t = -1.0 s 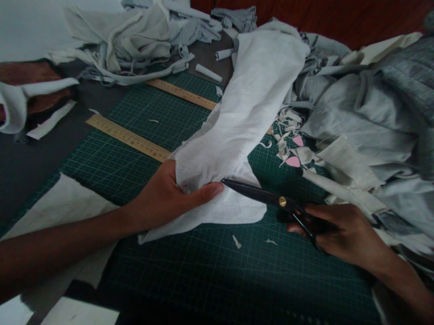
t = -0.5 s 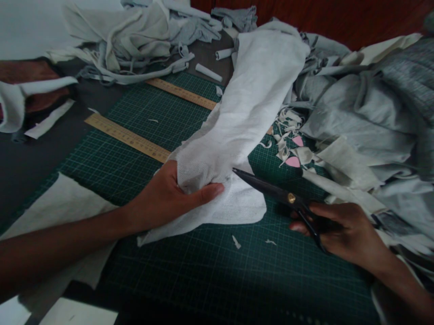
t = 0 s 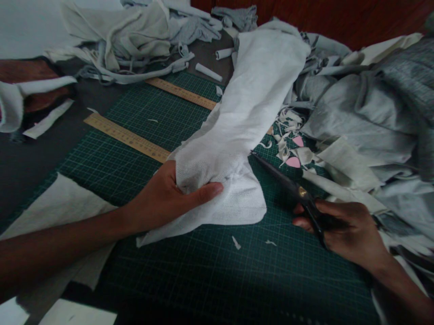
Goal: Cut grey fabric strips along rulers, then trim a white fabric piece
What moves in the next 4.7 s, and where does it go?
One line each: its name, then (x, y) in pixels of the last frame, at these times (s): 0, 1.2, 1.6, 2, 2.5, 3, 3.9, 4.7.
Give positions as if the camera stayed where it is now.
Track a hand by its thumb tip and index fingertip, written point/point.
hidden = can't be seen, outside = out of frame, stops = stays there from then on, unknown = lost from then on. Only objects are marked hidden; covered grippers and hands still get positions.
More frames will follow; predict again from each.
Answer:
black tailor's scissors: (302, 192) hidden (289, 195) (392, 153) (292, 189) (288, 195) (287, 199) (287, 202)
left hand: (220, 189)/(214, 160) (216, 183)/(217, 159) (215, 184)/(215, 157) (214, 184)/(214, 156) (212, 177)/(214, 165) (213, 182)/(214, 169) (216, 185)/(214, 165) (217, 186)/(218, 167)

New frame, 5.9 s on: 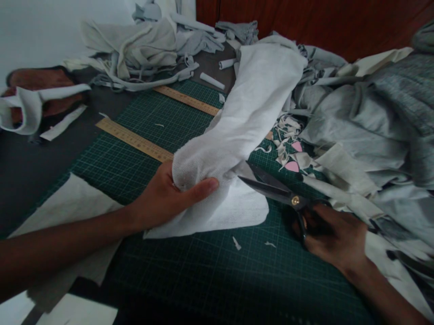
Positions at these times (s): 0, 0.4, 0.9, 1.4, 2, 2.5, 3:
black tailor's scissors: (296, 200) (289, 203) (286, 204) (292, 202) (310, 196) (316, 187) (349, 162)
left hand: (215, 183)/(214, 166) (216, 184)/(211, 164) (220, 187)/(216, 161) (225, 191)/(219, 161) (219, 192)/(207, 196) (221, 187)/(202, 197) (216, 189)/(199, 200)
right hand: (304, 215)/(311, 229) (301, 218)/(309, 229) (301, 217)/(307, 227) (301, 217)/(308, 227) (303, 215)/(304, 215) (300, 212)/(304, 213) (322, 200)/(322, 194)

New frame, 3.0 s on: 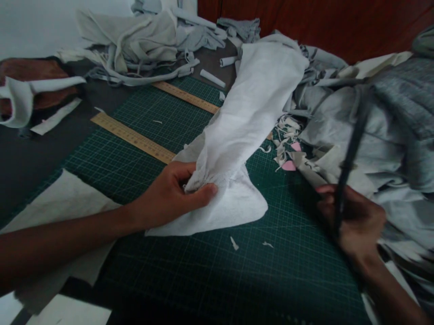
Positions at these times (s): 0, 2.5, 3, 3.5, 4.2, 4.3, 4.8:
black tailor's scissors: (348, 164) hidden hidden hidden (290, 204) (293, 204) (294, 202)
left hand: (215, 189)/(197, 199) (219, 184)/(203, 194) (219, 180)/(207, 192) (218, 179)/(199, 198) (219, 190)/(206, 198) (219, 192)/(205, 201) (220, 185)/(199, 197)

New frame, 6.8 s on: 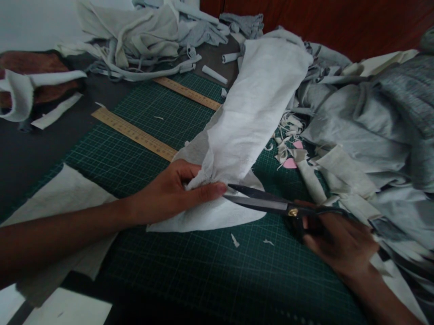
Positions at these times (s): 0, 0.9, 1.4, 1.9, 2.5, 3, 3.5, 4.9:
black tailor's scissors: (293, 211) (290, 205) (285, 203) (280, 202) (276, 202) (277, 199) (266, 190) (316, 186)
long white fabric piece: (242, 135) (239, 135) (238, 137) (239, 137) (234, 134) (230, 140) (239, 135) (242, 132)
left hand: (222, 190)/(198, 204) (220, 174)/(214, 185) (225, 178)/(214, 186) (224, 176)/(209, 181) (219, 176)/(207, 185) (219, 175)/(205, 181) (230, 169)/(221, 174) (226, 166)/(222, 173)
right hand: (305, 219)/(299, 214) (306, 216)/(307, 218) (304, 218)/(302, 224) (306, 221)/(302, 226) (300, 225)/(295, 229) (303, 222)/(293, 217) (282, 226)/(289, 233) (306, 218)/(306, 213)

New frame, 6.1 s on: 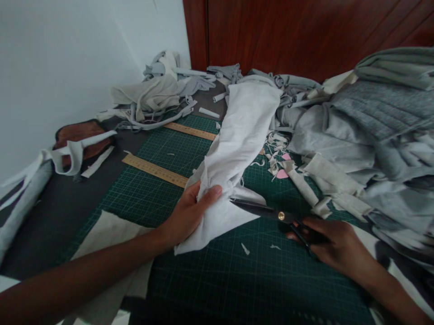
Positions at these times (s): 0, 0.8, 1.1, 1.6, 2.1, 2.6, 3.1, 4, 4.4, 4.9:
black tailor's scissors: (281, 216) (308, 215) (323, 215) (279, 214) (280, 212) (280, 213) (292, 210) (281, 215) (288, 211) (291, 212)
left hand: (224, 187)/(226, 186) (224, 187)/(226, 189) (224, 189)/(224, 199) (221, 183)/(220, 196) (221, 185)/(220, 197) (222, 189)/(219, 203) (222, 189)/(221, 198) (229, 191)/(226, 199) (230, 203)/(226, 207) (230, 205)/(222, 206)
right hand: (306, 239)/(292, 237) (295, 238)/(297, 235) (305, 233)/(308, 226) (299, 237)/(300, 236) (306, 239)/(295, 234) (306, 236)/(295, 235) (291, 234)/(301, 232) (292, 234)/(300, 234) (298, 230)/(309, 235) (313, 232)/(310, 231)

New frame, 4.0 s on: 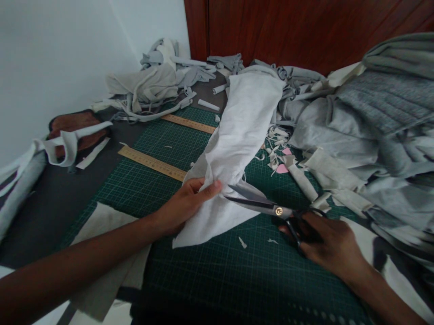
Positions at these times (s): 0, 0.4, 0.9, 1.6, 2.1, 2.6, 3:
black tailor's scissors: (279, 210) (287, 206) (290, 207) (282, 209) (278, 213) (279, 214) (274, 211)
left hand: (227, 183)/(223, 193) (227, 196)/(223, 200) (227, 198)/(220, 199) (226, 196)/(216, 206) (224, 198)/(213, 208) (224, 203)/(209, 213) (223, 197)/(211, 206)
right hand: (290, 228)/(297, 228) (296, 225)/(307, 230) (311, 227)/(308, 226) (309, 231)/(304, 229) (304, 232)/(301, 232) (302, 230)/(297, 228) (299, 231)/(297, 231)

